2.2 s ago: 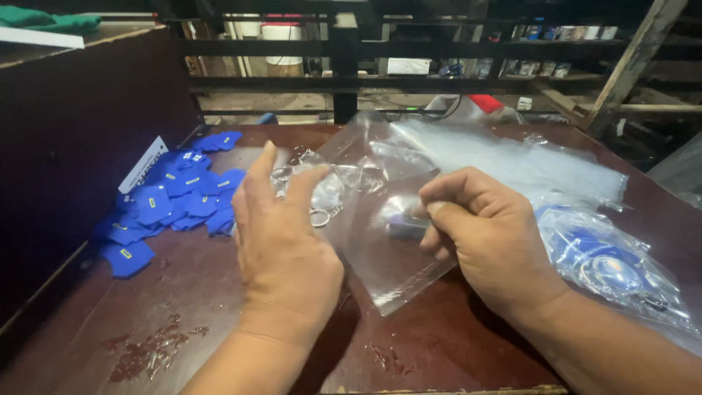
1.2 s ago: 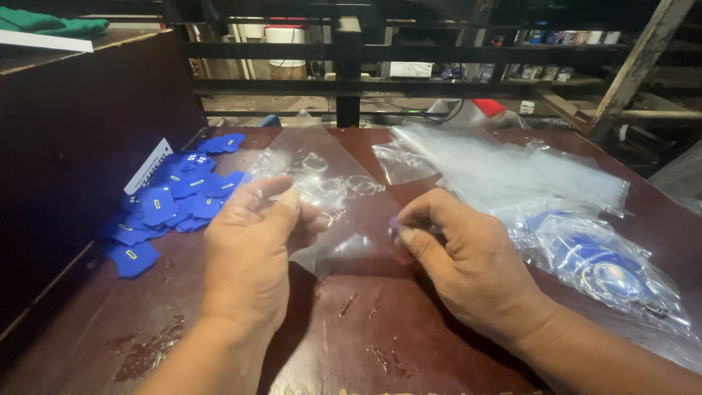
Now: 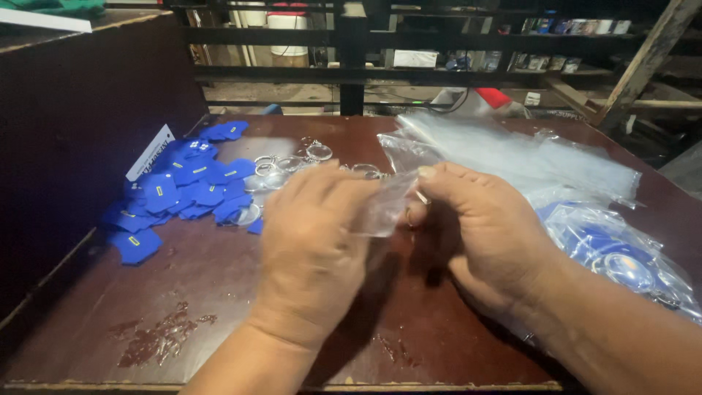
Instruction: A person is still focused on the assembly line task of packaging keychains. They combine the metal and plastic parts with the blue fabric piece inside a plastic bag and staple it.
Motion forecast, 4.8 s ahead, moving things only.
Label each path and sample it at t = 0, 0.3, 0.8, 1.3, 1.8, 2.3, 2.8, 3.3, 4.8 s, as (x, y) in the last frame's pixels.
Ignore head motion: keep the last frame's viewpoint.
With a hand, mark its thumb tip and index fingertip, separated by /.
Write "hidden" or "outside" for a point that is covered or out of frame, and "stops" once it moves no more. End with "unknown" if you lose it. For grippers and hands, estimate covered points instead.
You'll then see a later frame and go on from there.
clear plastic bag: (382, 206) (255, 138) (284, 226) (391, 255) (396, 246) (382, 248) (371, 249) (371, 248) (381, 263)
clear round keychain with metal ring: hidden hidden hidden hidden (436, 143) (458, 159) (423, 134) (395, 141) (376, 195)
left hand: (375, 201)/(380, 190) (227, 151)/(236, 127) (244, 202)/(245, 190) (356, 188)/(367, 192) (353, 184)/(363, 184) (338, 202)/(350, 193) (333, 193)/(337, 212) (342, 205)/(340, 215) (372, 210)/(366, 207)
right hand: (411, 173)/(416, 194) (364, 292)/(340, 250) (368, 217)/(356, 207) (415, 171)/(407, 157) (454, 100)/(446, 102) (459, 129)/(443, 138) (423, 133)/(411, 99) (396, 135)/(381, 116) (404, 162)/(345, 176)

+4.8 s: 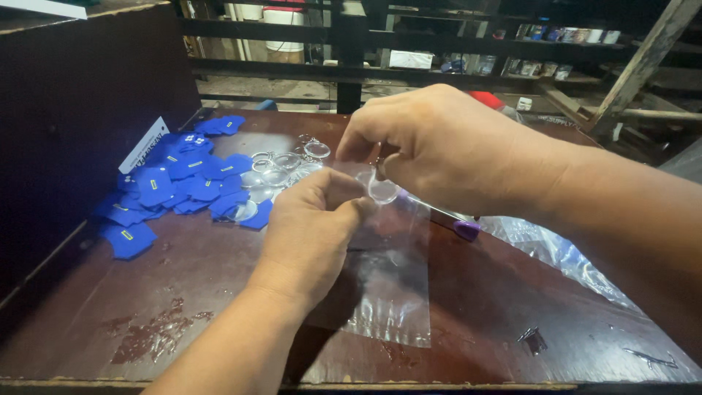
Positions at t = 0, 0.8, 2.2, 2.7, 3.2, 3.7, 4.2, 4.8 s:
clear plastic bag: (381, 258) (379, 249) (373, 266) (400, 267) (399, 272) (377, 230) (375, 232) (384, 204)
clear round keychain with metal ring: (381, 189) (361, 182) (373, 197) (403, 232) (382, 346) (366, 354) (365, 355) (356, 328)
left hand: (372, 205)/(367, 202) (353, 191)/(357, 193) (350, 184)/(350, 187) (399, 230)/(360, 169) (372, 209)/(379, 220) (358, 200)/(364, 213) stops
right hand: (408, 158)/(349, 170) (404, 215)/(404, 168) (404, 221)/(404, 178) (420, 203)/(421, 204) (415, 220)/(410, 173) (374, 331)/(365, 305) (373, 336)/(363, 302) (348, 313)/(372, 290)

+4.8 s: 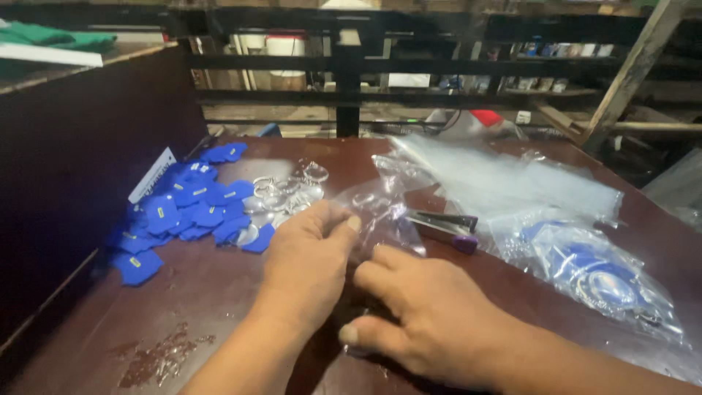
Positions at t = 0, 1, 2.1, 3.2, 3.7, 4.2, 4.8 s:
clear plastic bag: (378, 225) (368, 248) (377, 265) (368, 232) (378, 238) (387, 251) (384, 255)
clear round keychain with metal ring: (355, 347) (378, 322) (383, 188) (369, 265) (378, 284) (386, 291) (388, 295)
left hand: (354, 224)/(360, 236) (339, 214)/(347, 230) (351, 213)/(352, 229) (345, 215)/(351, 225) (336, 204)/(347, 228) (347, 221)/(357, 226) (263, 223)/(243, 233)
right hand: (346, 332)/(369, 309) (374, 323)/(386, 315) (378, 182)/(384, 200) (421, 152)/(412, 140) (409, 219)/(405, 228) (408, 228)/(400, 235) (407, 229)/(402, 233)

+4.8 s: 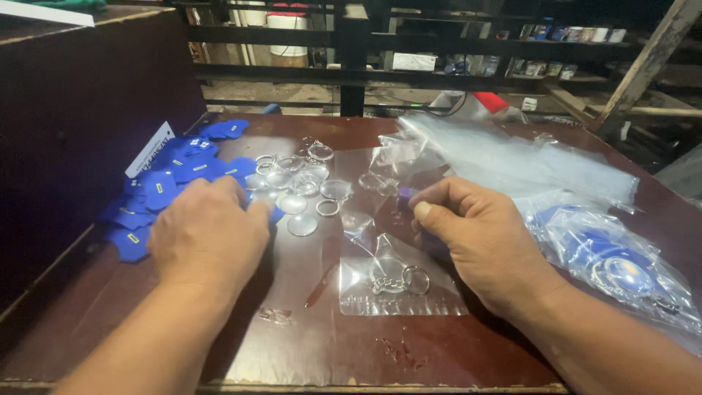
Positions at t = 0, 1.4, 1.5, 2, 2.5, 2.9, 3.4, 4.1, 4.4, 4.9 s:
clear plastic bag: (393, 236) (395, 234) (395, 235) (396, 236) (396, 236) (395, 236) (395, 239) (393, 246) (389, 254) (398, 261)
clear round keychain with metal ring: (395, 278) (395, 277) (395, 278) (395, 278) (395, 277) (395, 278) (395, 280) (400, 285) (402, 296) (407, 303)
clear plastic disc: hidden hidden hidden hidden (215, 181) (241, 171) (347, 164) (357, 193) (370, 205) hidden
left hand: (266, 201)/(244, 211) (217, 188)/(211, 198) (217, 191)/(213, 195) (205, 198)/(213, 177) (219, 184)/(210, 182) (243, 170)/(239, 176) (340, 165)/(337, 163) (352, 193)/(353, 201) (365, 207)/(370, 215) (384, 218)/(387, 222)
right hand: (417, 210)/(412, 214) (419, 211)/(411, 214) (419, 212)/(412, 216) (420, 210)/(409, 212) (419, 211)/(411, 212) (418, 211)/(410, 215) (414, 212)/(406, 222) (417, 210)/(409, 216) (401, 223)/(392, 187) (404, 216)/(400, 219)

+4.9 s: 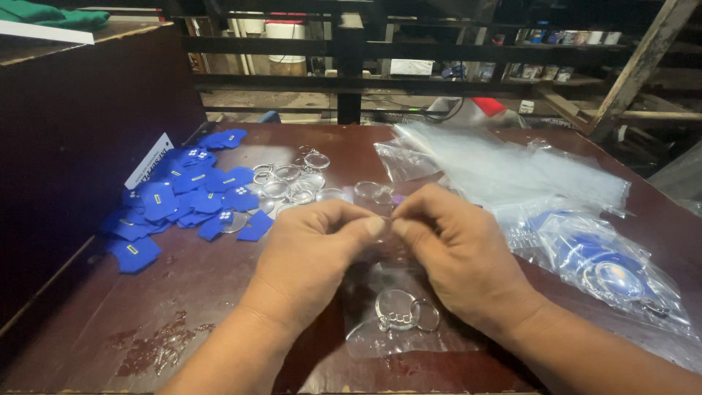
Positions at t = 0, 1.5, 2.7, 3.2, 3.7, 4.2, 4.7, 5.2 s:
clear plastic bag: (393, 269) (384, 267) (381, 267) (381, 268) (381, 268) (372, 256) (380, 227) (376, 192)
clear round keychain with metal ring: (401, 311) (382, 308) (375, 308) (374, 310) (374, 311) (367, 299) (371, 271) (365, 246)
clear plastic disc: hidden (407, 217) (387, 166) (382, 168) (397, 238) (388, 239) (398, 245) (398, 246)
left hand: (378, 227)/(381, 231) (350, 210)/(351, 219) (345, 202)/(346, 222) (342, 202)/(347, 222) (340, 203)/(343, 222) (321, 186)/(325, 202) (353, 204)/(351, 208) (352, 207)/(343, 215)
right hand: (398, 224)/(394, 228) (407, 218)/(406, 224) (395, 169)/(395, 164) (392, 170)/(386, 167) (427, 175)/(416, 156) (404, 227)/(395, 202) (417, 213)/(415, 220) (400, 239)/(405, 240)

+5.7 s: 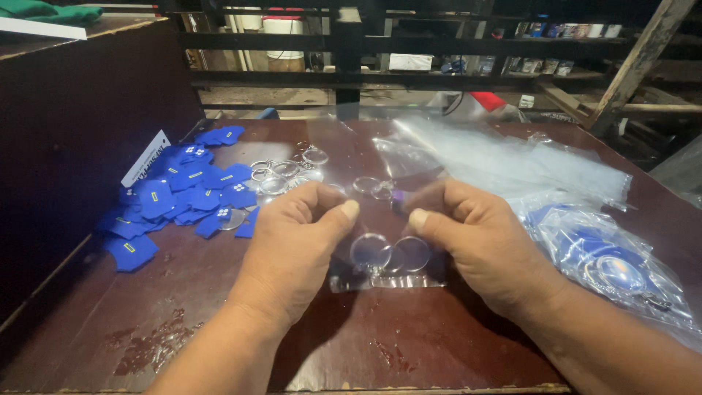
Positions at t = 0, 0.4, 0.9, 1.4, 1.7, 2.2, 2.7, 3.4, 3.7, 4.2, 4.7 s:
clear plastic bag: (386, 203) (394, 224) (395, 254) (390, 261) stops
clear round keychain with metal ring: (374, 256) (385, 271) (385, 300) (378, 311) stops
clear plastic disc: (411, 253) (423, 276) (426, 299) (421, 315) stops
blue fabric piece: (214, 223) (214, 223) (214, 223) (214, 223) (214, 223) (214, 223) (214, 223) (214, 223) (215, 218) (201, 201) (219, 205)
left hand: (355, 206)/(350, 218) (361, 203)/(354, 216) (354, 202)/(351, 219) (352, 206)/(346, 222) (350, 208)/(347, 223) (350, 198)/(349, 200) (254, 194)/(264, 178) (222, 217)/(196, 227) (206, 222)/(193, 232) (187, 196)/(181, 212) (203, 204)/(210, 196)
right hand: (411, 219)/(399, 213) (413, 215)/(412, 225) (411, 218)/(409, 231) (417, 207)/(412, 215) (416, 208)/(417, 219) (419, 203)/(421, 216) (417, 211)/(414, 219) stops

